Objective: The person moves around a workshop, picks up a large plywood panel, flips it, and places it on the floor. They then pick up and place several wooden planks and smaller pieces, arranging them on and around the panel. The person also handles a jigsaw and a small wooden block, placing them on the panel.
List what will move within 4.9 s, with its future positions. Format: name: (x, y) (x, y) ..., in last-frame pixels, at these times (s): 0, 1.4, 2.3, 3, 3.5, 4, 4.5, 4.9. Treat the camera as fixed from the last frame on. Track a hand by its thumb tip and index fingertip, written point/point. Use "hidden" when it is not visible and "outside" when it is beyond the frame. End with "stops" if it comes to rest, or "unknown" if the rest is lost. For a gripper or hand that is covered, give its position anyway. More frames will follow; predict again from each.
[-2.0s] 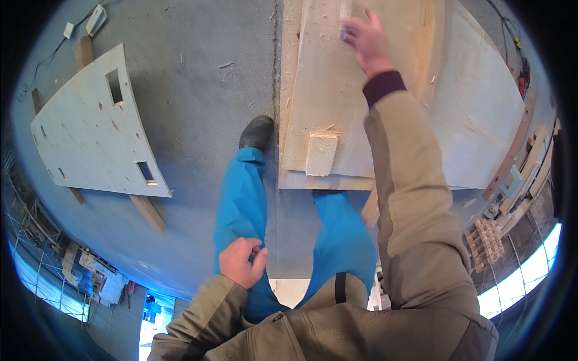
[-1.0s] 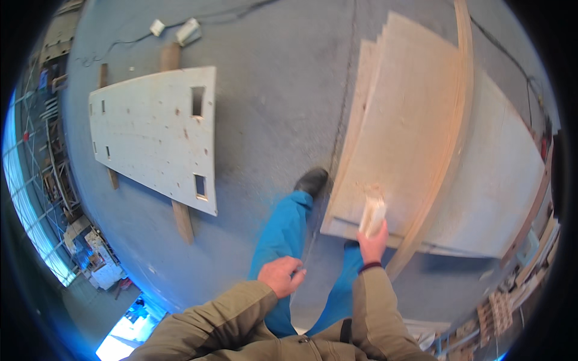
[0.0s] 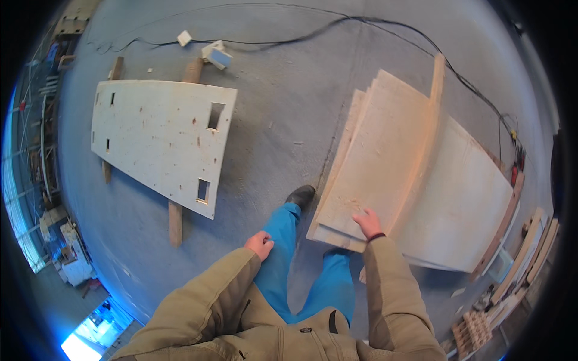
long light wooden beam: (426, 153) (409, 204) (381, 290) (361, 317) (357, 288) (360, 280) (362, 272) (355, 264)
large plain plywood panel: (424, 180) (424, 201) (417, 218) (426, 226) (430, 237) (434, 236) (430, 226) (428, 222)
left hand: (271, 243)/(268, 238) (322, 212)/(314, 207) (312, 206)/(310, 205) (307, 203)/(303, 205) (318, 222)/(311, 226) (313, 234)/(309, 237) (312, 231)/(307, 232) (311, 233)/(306, 232)
right hand: (352, 218)/(361, 209) (400, 199)/(409, 198) (329, 341)/(338, 338) (309, 348)/(318, 347) (328, 311)/(339, 309) (361, 248)/(369, 244) (353, 281)/(364, 280) (354, 263)/(360, 264)

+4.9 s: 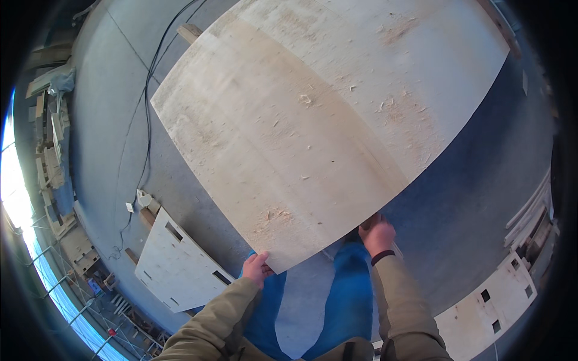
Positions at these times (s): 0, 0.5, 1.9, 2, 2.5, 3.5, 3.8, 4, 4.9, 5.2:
long light wooden beam: (370, 221) (362, 223) (354, 232) (356, 230) (367, 226) (384, 208) (389, 215) stops
large plain plywood panel: (330, 99) (333, 101) (332, 101) (332, 101) (334, 103) (332, 116) (354, 18) stops
left hand: (264, 252)/(269, 253) (274, 243)/(276, 243) (260, 251)/(262, 251) (260, 250)/(262, 250) (259, 251)/(262, 250) (263, 238)/(264, 239) (259, 248)/(257, 246) (251, 259)/(249, 254) (281, 296)/(274, 279) (255, 286)/(252, 278)
right hand: (365, 223)/(373, 217) (359, 235)/(377, 212) (351, 239)/(359, 227) (355, 238)/(363, 225) (367, 233)/(373, 220) (386, 226)/(396, 209) (383, 229)/(404, 205) (384, 259)/(404, 237) (401, 331)/(413, 321) (395, 340)/(406, 332)

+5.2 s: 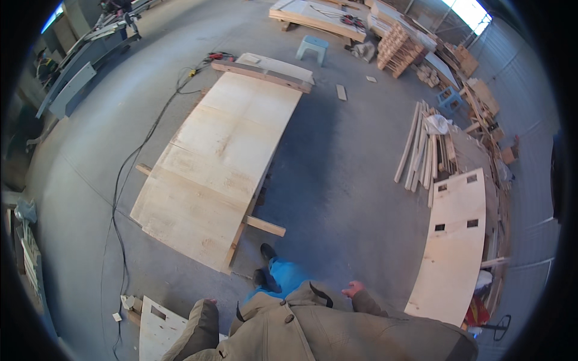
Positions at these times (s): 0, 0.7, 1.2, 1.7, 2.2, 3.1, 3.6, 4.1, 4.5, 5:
left hand: (215, 300)/(213, 299) (267, 242)/(266, 242) (286, 215)/(277, 215) (312, 131)/(306, 131) (320, 120)/(314, 121) (309, 70)/(304, 74) (314, 67)/(309, 70) (312, 53)/(307, 56) (304, 67)/(300, 69) (315, 48)/(311, 51)
right hand: (340, 292)/(348, 285) (369, 252)/(374, 249) (392, 217)/(395, 217) (402, 182)/(404, 185) (396, 116)/(397, 117) (380, 86)/(382, 89) (373, 73)/(375, 75) (380, 87)/(384, 90) (375, 68)/(376, 71) (372, 64)/(373, 67)

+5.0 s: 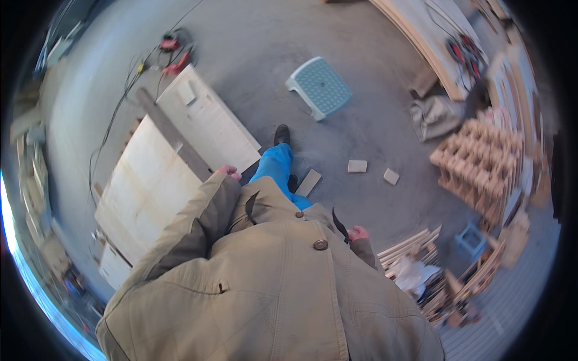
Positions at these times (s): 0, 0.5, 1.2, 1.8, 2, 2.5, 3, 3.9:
small rectangular plywood offcut: (187, 93) (187, 93) (187, 93) (187, 93) (187, 93) (189, 94) (188, 93) (182, 116)
left hand: (237, 174)/(233, 169) (230, 167)/(225, 166) (275, 207)/(273, 209) (279, 193)/(282, 197) (266, 147)/(268, 151) (270, 119)/(272, 121) (244, 146)/(245, 145) (257, 129)/(249, 136)
right hand: (347, 231)/(353, 227) (371, 175)/(376, 165) (295, 72)/(294, 58) (207, 87)/(188, 89) (185, 92)/(168, 100) (190, 87)/(180, 99) (192, 87)/(180, 94) (175, 123)/(174, 118)

